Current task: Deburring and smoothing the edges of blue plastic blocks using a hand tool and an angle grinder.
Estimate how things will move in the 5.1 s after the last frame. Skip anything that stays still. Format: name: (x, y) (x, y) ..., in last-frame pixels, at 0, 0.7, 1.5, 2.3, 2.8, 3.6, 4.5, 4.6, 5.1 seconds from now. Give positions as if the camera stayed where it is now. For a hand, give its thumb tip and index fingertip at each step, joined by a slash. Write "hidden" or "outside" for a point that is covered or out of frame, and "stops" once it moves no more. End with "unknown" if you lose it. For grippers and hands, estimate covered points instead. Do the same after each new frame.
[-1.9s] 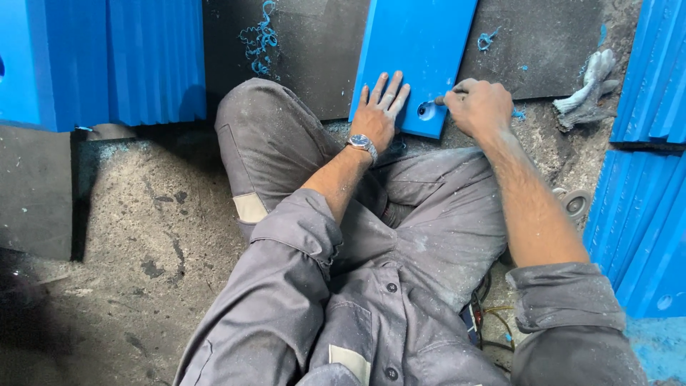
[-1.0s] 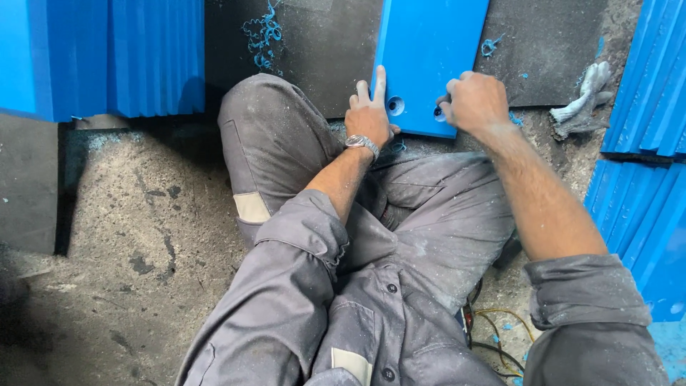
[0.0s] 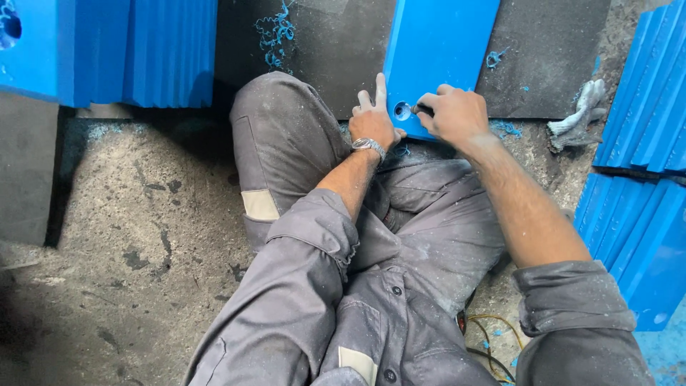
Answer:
blue plastic block with four holes: (442, 54) (442, 50) (441, 54) (441, 52) (435, 50) (456, 55) (455, 47) stops
hand deburring tool: (423, 109) (421, 100) (405, 124) (424, 120) (428, 111) (435, 95) (409, 95) (399, 99) (401, 63)
left hand: (403, 136)/(377, 72) (403, 135)/(378, 72) (398, 130)/(377, 73) (393, 106)/(383, 84) (378, 65)/(369, 59) (397, 117)/(363, 56) (391, 110)/(366, 52) stops
right hand: (420, 115)/(422, 106) (422, 108)/(423, 99) (407, 132)/(416, 131) (416, 130)/(431, 127) (392, 134)/(392, 130) (427, 103)/(432, 92) (408, 101)/(415, 103) (399, 104)/(410, 108) (392, 79)/(402, 69)

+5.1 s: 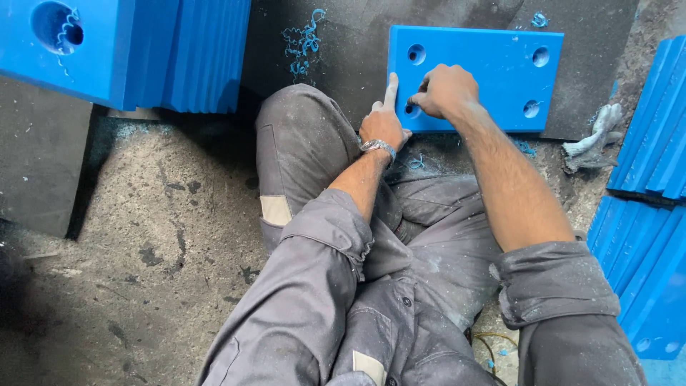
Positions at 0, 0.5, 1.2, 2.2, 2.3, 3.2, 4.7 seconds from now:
blue plastic block with four holes: (475, 79) (472, 77) (467, 73) (463, 78) (462, 76) (461, 82) (482, 112)
hand deburring tool: (422, 89) (430, 91) (442, 95) (414, 70) (425, 72) (515, 85) (567, 175)
left hand: (408, 134)/(389, 75) (400, 118)/(385, 76) (404, 131)/(384, 72) (409, 119)/(411, 94) (409, 120)/(410, 102) (417, 116)/(403, 84) (416, 121)/(375, 82)
right hand: (413, 103)/(423, 95) (407, 110)/(412, 108) (435, 99)/(449, 93) (411, 71)/(424, 76) (401, 74)/(409, 72) (512, 87)/(530, 96) (551, 176)/(541, 177)

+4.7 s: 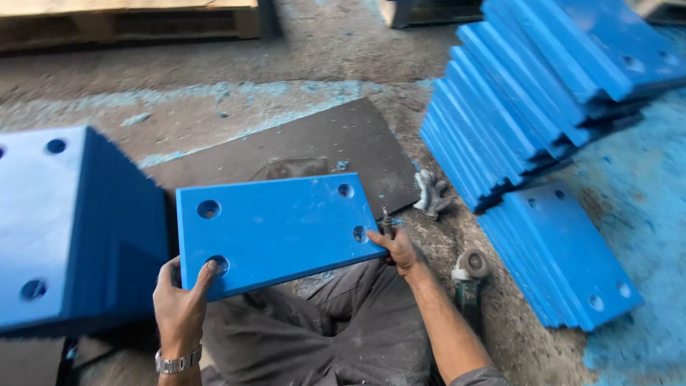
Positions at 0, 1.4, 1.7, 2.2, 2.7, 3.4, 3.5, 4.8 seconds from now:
blue plastic block with four holes: (279, 233) outside outside outside outside hidden hidden (60, 263)
hand deburring tool: (387, 228) (78, 272) (71, 279) (228, 272) (313, 289) (489, 332) (483, 344) (330, 256)
left hand: (212, 261)/(192, 256) (14, 334)/outside (19, 321)/outside (52, 322)/(4, 333) (53, 316)/outside (419, 297)/(416, 282) (433, 307)/(430, 293) (323, 265)/(319, 254)
right hand: (373, 236)/(380, 239) (67, 294)/(72, 259) (54, 304)/(69, 265) (216, 274)/(215, 263) (303, 285)/(298, 279) (474, 326)/(475, 326) (473, 342)/(482, 341) (408, 271)/(409, 262)

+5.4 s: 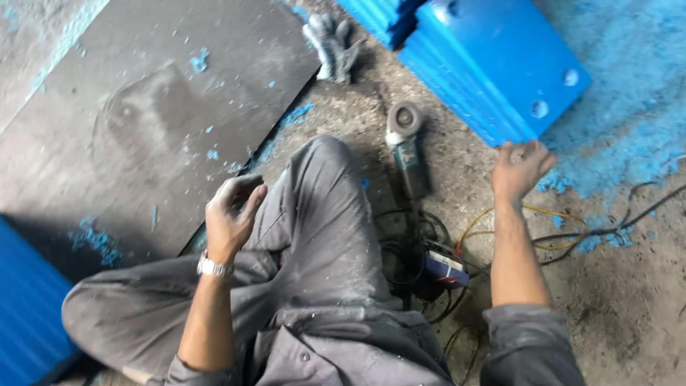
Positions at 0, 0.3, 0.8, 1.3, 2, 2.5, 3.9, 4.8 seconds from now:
blue plastic block with four holes: (509, 54) (517, 38) (484, 52) outside (122, 200) (156, 165) (171, 153) (157, 151)
angle grinder: (406, 150) (406, 150) (406, 150) (406, 150) (406, 150) (406, 150) (339, 113) (308, 87)
left hand: (263, 188)/(257, 178) (278, 194)/(271, 184) (282, 194)/(279, 185) (268, 168)/(270, 134) (212, 182)/(205, 161) (208, 169)/(188, 151) (184, 191)/(165, 178) (183, 184)/(165, 173)
right hand: (512, 139)/(534, 140) (493, 114)/(538, 83) (511, 129)/(537, 100) (456, 156)/(453, 129) (260, 93)/(255, 79) (413, 140)/(419, 134) (359, 141)/(350, 124) (313, 120)/(325, 95)

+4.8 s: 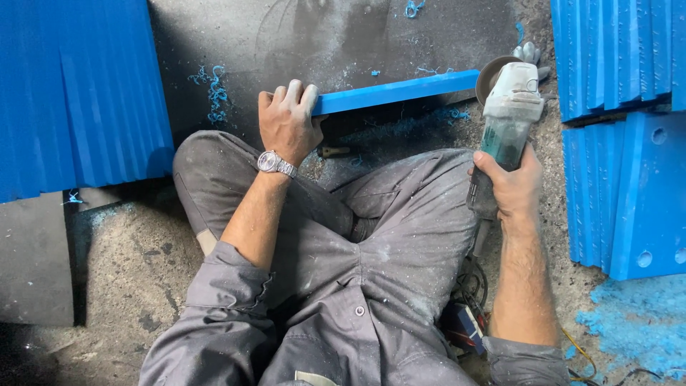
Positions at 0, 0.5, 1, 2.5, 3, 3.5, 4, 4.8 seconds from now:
blue plastic block with four holes: (377, 95) (371, 95) (379, 93) (359, 84) (359, 82) (365, 85) (366, 90) (374, 99)
angle grinder: (505, 131) (406, 135) (526, 139) (340, 135) (334, 137) (343, 147) (300, 160) (559, 174)
left hand: (312, 113)/(312, 94) (306, 110)/(309, 92) (313, 111)/(314, 91) (281, 113)/(262, 87) (276, 116)/(261, 85) (277, 122)/(267, 91) (282, 111)/(269, 94) (298, 121)/(279, 100)
right hand: (477, 155)/(496, 140) (393, 172)/(418, 145) (500, 157)/(513, 146) (321, 170)/(344, 132) (310, 173)/(333, 134) (319, 187)/(340, 152) (284, 195)/(298, 155) (549, 186)/(551, 167)

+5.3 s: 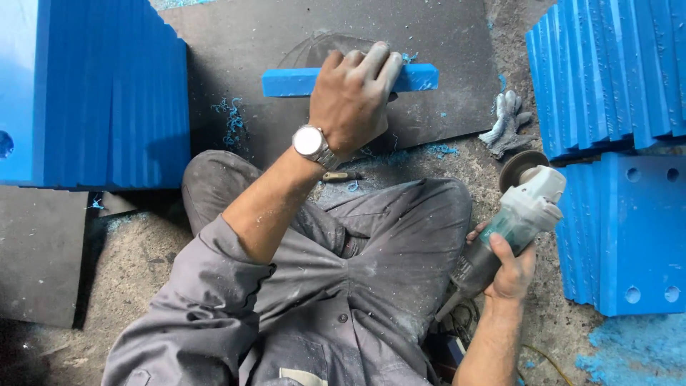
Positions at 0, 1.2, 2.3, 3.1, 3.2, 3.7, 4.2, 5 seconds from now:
blue plastic block with four holes: (349, 80) (346, 118) (339, 118) (329, 116) (329, 116) (322, 116) (317, 113) (332, 118)
angle grinder: (512, 223) (447, 190) (423, 186) (419, 188) (383, 191) (367, 193) (352, 195) (350, 223)
left hand: (380, 87)/(395, 53) (310, 141)/(295, 111) (311, 143)/(298, 117) (309, 141)/(295, 116) (306, 141)/(294, 116) (305, 140)/(290, 116) (303, 140)/(287, 115) (322, 151)/(299, 124)
right hand: (495, 238)/(497, 219) (418, 213)/(437, 184) (393, 214)/(420, 186) (385, 212)/(415, 186) (358, 220)/(388, 184) (341, 222)/(369, 185) (327, 227)/(358, 181) (332, 256)/(350, 218)

